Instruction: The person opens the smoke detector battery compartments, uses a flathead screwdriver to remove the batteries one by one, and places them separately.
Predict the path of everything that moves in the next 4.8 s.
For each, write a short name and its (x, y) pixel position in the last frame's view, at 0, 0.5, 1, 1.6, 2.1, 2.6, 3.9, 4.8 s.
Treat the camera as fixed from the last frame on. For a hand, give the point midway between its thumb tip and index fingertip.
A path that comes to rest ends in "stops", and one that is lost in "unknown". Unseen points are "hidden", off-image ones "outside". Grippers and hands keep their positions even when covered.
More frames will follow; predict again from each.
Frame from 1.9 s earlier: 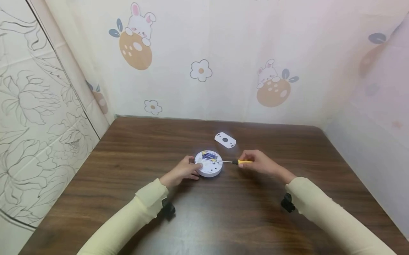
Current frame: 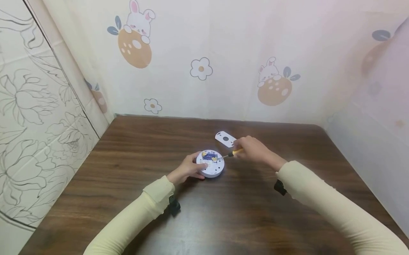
yellow and black screwdriver: (232, 154) (233, 155) (234, 158) (235, 160) (235, 161) (234, 160) (236, 159) (239, 160)
right hand: (242, 155) (243, 157) (244, 160) (244, 162) stops

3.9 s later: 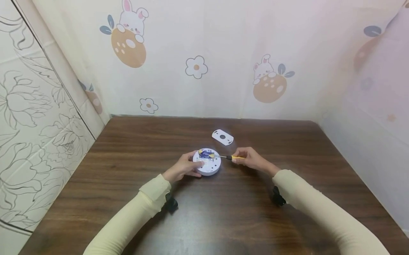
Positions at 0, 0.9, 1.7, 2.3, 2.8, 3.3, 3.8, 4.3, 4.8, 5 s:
yellow and black screwdriver: (231, 157) (235, 158) (236, 155) (238, 152) (238, 154) (240, 154) (240, 156) (240, 160) stops
right hand: (239, 162) (241, 161) (247, 157) (254, 154) (256, 155) (256, 158) (256, 158) (250, 152) (231, 148) (225, 149)

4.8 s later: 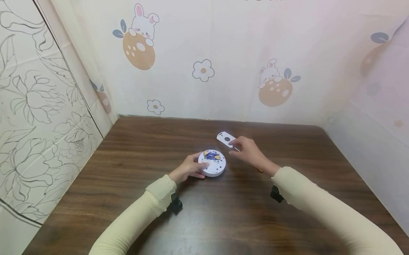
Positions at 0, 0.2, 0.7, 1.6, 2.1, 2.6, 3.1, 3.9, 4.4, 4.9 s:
blue and yellow battery: (213, 157) (213, 157) (213, 157) (213, 156) (213, 155) (213, 147) (212, 141) (211, 138) stops
right hand: (236, 149) (229, 151) (221, 155) (221, 157) (222, 154) (222, 147) (220, 141) (219, 137) (216, 136) (216, 137)

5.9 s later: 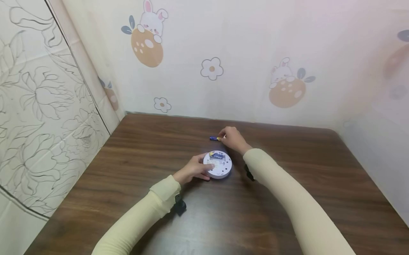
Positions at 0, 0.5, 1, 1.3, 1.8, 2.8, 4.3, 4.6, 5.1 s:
blue and yellow battery: (216, 155) (216, 155) (216, 155) (215, 154) (215, 154) (215, 151) (215, 143) stops
right hand: (226, 137) (226, 142) (220, 151) (220, 155) (220, 155) (221, 153) (220, 142) stops

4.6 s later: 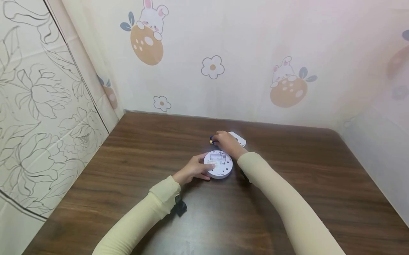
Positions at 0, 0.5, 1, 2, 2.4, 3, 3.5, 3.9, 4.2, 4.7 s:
right hand: (220, 142) (220, 142) (221, 143) (237, 137) (239, 143) stops

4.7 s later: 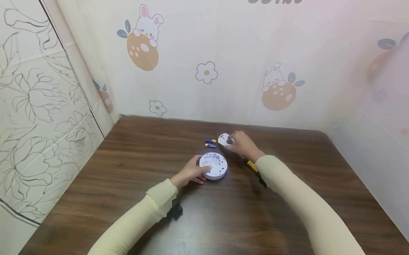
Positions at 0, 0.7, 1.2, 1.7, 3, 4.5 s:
white oval cover plate: (227, 140) (224, 144) (217, 155) (211, 164) stops
left hand: (213, 163) (207, 167) (203, 174) (204, 163) (211, 161) (212, 165)
right hand: (233, 144) (231, 148) (224, 160) (218, 168) (217, 168) (225, 169)

